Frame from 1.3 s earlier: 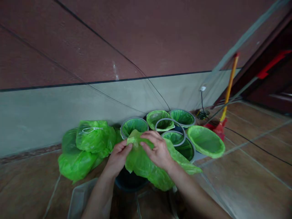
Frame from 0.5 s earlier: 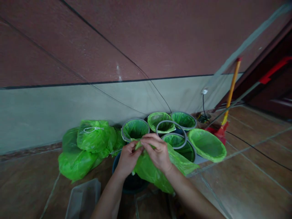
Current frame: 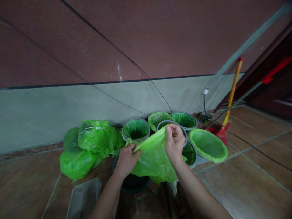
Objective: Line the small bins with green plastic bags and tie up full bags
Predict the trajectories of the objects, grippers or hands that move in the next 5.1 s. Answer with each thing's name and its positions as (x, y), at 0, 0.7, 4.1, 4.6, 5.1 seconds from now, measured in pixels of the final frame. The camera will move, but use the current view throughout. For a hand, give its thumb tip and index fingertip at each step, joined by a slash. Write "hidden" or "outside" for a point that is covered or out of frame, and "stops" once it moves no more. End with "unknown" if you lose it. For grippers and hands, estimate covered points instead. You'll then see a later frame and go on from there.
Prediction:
green plastic bin liner: (154, 157) (161, 152) (120, 162) (118, 163) (129, 165)
left hand: (141, 151)/(140, 153) (119, 152)/(122, 147) (86, 144)/(88, 143) unknown
right hand: (168, 127)/(167, 129) (207, 122)/(205, 123) (150, 143)/(147, 142) (141, 156)/(143, 159) unknown

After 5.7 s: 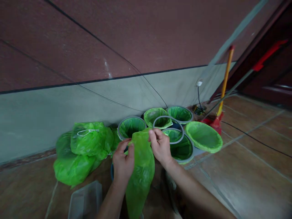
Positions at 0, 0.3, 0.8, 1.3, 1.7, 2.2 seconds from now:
green plastic bin liner: (140, 170) (139, 174) (140, 174) (147, 149) (143, 154) (133, 147)
left hand: (132, 144)/(134, 141) (136, 146)/(140, 143) (137, 147)/(142, 146) (136, 164)/(132, 144) (119, 158)/(118, 164) (99, 153)/(93, 144)
right hand: (147, 132)/(148, 139) (135, 143)/(132, 142) (136, 145)/(136, 147) (177, 115)/(176, 119) (184, 115)/(184, 119) (176, 118)/(176, 121)

